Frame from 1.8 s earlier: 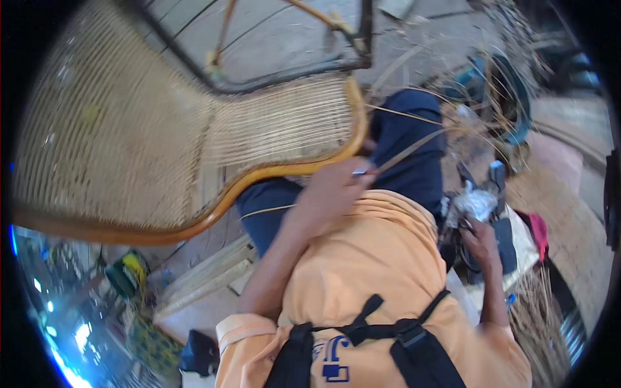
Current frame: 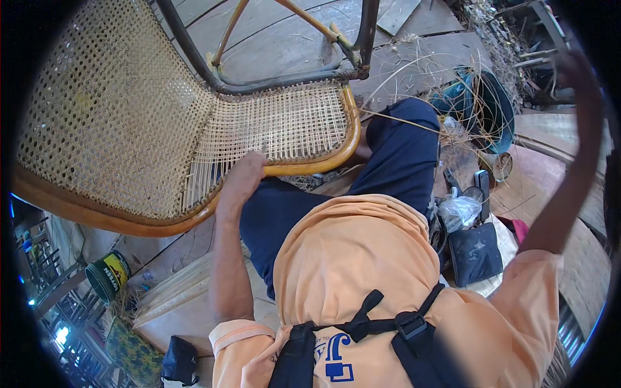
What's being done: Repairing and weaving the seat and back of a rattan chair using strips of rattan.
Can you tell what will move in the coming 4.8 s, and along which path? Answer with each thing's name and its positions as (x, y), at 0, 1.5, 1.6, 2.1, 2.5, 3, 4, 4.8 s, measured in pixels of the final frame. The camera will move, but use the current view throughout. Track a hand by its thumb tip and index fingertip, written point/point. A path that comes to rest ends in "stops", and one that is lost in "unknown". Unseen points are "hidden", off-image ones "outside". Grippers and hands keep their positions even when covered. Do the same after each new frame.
knife with dark wrapped handle: hidden (329, 149) (331, 147) (284, 124) (329, 146) (273, 140) (274, 146) (277, 153)
long thin rattan strip: hidden (376, 135) (374, 131) (375, 110) (370, 123) (373, 123) (369, 127) (370, 128)
left hand: (259, 156)/(256, 164) (323, 153)/(310, 155) (325, 150)/(312, 152) (328, 139)/(321, 141) (324, 145)/(313, 144) (328, 149)/(314, 151) (329, 147)/(318, 146) (326, 149)/(320, 149)

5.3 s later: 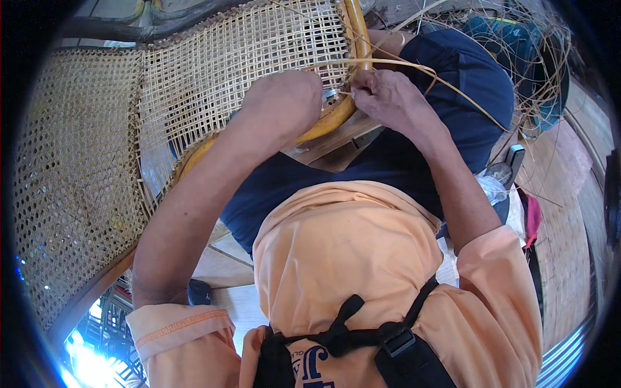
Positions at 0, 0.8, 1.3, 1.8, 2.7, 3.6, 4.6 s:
knife with dark wrapped handle: (326, 95) (182, 110) (218, 116) (224, 108) (238, 116) (142, 140) (238, 90)
long thin rattan strip: (388, 61) (401, 51) (386, 55) (383, 55) (381, 56) (301, 31) (333, 31)
left hand: (310, 98)/(301, 98) (274, 94)/(245, 99) (298, 95)/(283, 100) (303, 98)/(294, 100) (315, 98)/(301, 99) (236, 110)/(214, 116) (299, 97)/(298, 97)
right hand: (359, 89)/(357, 86) (360, 82)/(366, 82) (343, 86)/(344, 83) (341, 88)/(343, 83) (342, 84)/(342, 85) (287, 90)/(290, 79) (332, 80)/(332, 76)

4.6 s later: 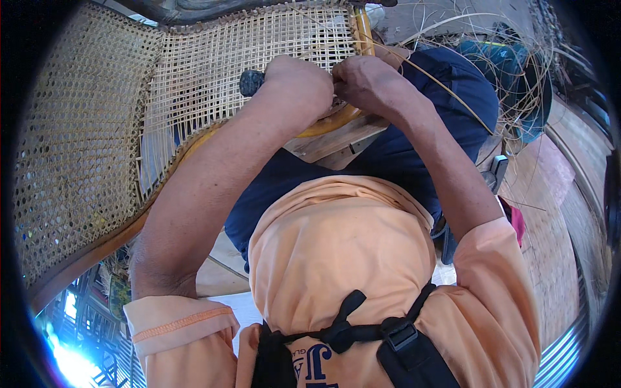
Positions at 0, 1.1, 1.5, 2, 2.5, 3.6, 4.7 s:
knife with dark wrapped handle: (252, 82) (243, 104) (242, 99) (296, 81) (314, 81) (275, 81) (297, 93)
long thin rattan strip: (344, 41) (330, 43) (325, 43) (322, 43) (330, 46) (322, 85) (318, 84)
left hand: (309, 95)/(306, 96) (305, 99)/(302, 100) (305, 94)/(300, 93) (288, 92)/(281, 89) (307, 100)/(302, 99) (272, 99)/(261, 98) (290, 94)/(277, 93)
right hand: (339, 84)/(338, 82) (340, 86)/(346, 85) (335, 90)/(335, 89) (341, 95)/(331, 90) (342, 94)/(335, 87) (324, 85)/(322, 81) (322, 78)/(323, 75)

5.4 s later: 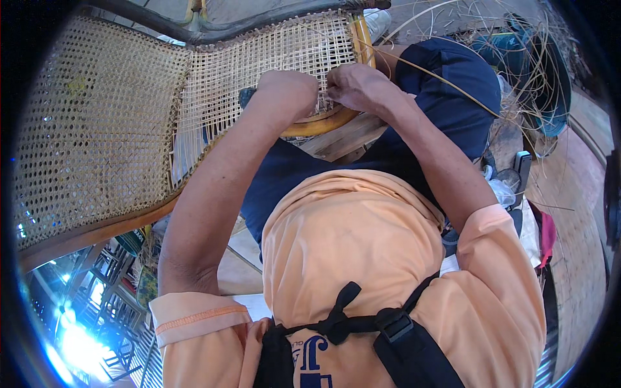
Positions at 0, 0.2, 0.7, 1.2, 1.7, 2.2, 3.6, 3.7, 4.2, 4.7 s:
knife with dark wrapped handle: (247, 97) (242, 109) (245, 109) (257, 93) (215, 120) (198, 118) (251, 104) (249, 106) (244, 92) (182, 125)
long thin rattan strip: (326, 93) (324, 96) (322, 103) (324, 86) (300, 99) (295, 87) (323, 92) (321, 94) (314, 90) (283, 99)
left hand: (301, 98)/(298, 98) (299, 104)/(297, 103) (305, 103)/(300, 102) (304, 97)/(300, 89) (258, 103)/(253, 97) (263, 95)/(253, 97) (300, 100)/(299, 99) (299, 99)/(297, 98) (293, 97)/(288, 90) (232, 107)/(229, 103)
right hand: (330, 92)/(332, 88) (335, 95)/(335, 93) (332, 95)/(336, 92) (334, 92)/(328, 81) (335, 88)/(330, 81) (296, 85)/(309, 85) (329, 92)/(330, 89) (328, 91)/(330, 89) (323, 90)/(318, 82) (317, 86)/(314, 77)

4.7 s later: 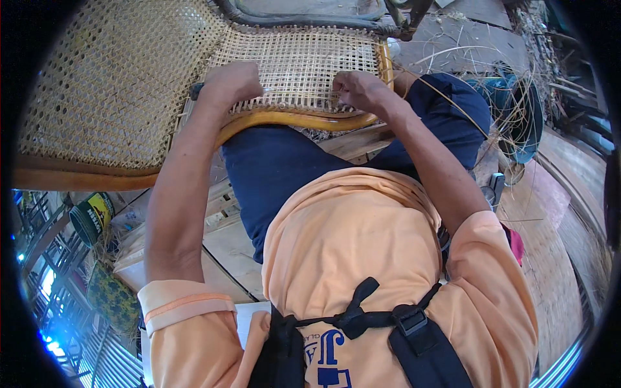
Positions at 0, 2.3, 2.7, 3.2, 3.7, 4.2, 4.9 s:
knife with dark wrapped handle: (198, 91) (258, 78) (219, 83) (239, 91) (258, 87) (274, 76) (287, 76)
long thin rattan strip: (306, 94) (326, 101) (307, 101) (322, 95) (325, 97) (332, 97) (338, 99)
left hand: (257, 87)/(251, 84) (309, 96)/(300, 91) (275, 92)/(263, 86) (304, 92)/(291, 90) (306, 94)/(302, 94) (313, 95)/(310, 94) (318, 99)/(311, 96)
right hand: (338, 91)/(336, 83) (336, 100)/(334, 95) (335, 99)/(333, 91) (324, 89)/(326, 90) (330, 94)/(331, 92) (333, 100)/(335, 104) (335, 105)/(336, 104)

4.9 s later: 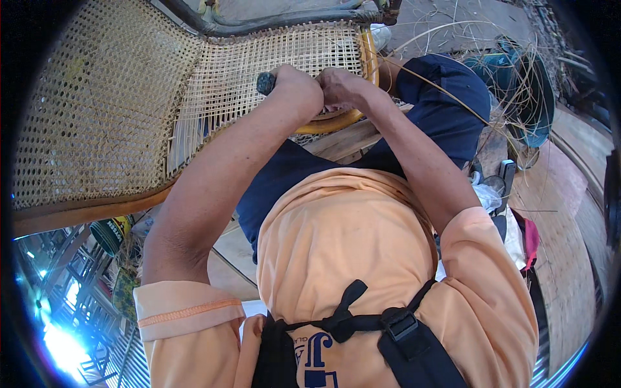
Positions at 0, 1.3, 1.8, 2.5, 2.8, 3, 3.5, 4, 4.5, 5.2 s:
knife with dark wrapped handle: (267, 83) (211, 95) (189, 89) (227, 105) (230, 100) (238, 97) (272, 80) (226, 95) (236, 100) (190, 110)
long thin rattan strip: (324, 97) (295, 100) (285, 96) (304, 97) (305, 97) (306, 97) (302, 100) (298, 104) (302, 102) (280, 103)
left hand: (301, 102)/(295, 99) (255, 100)/(255, 95) (248, 98)/(243, 89) (285, 99)/(276, 95) (286, 102)/(279, 99) (285, 100)/(282, 98) (294, 109)/(294, 101) (277, 109)/(276, 109) (284, 104)/(283, 103) (248, 98)/(235, 100)
right hand: (322, 104)/(323, 103) (315, 96)/(310, 87) (296, 92)/(296, 86) (304, 92)/(307, 89) (308, 94)/(308, 89) (308, 95)/(309, 90) (310, 100)/(307, 95) (307, 101)/(305, 97) (309, 100)/(310, 98) (302, 96)/(300, 89)

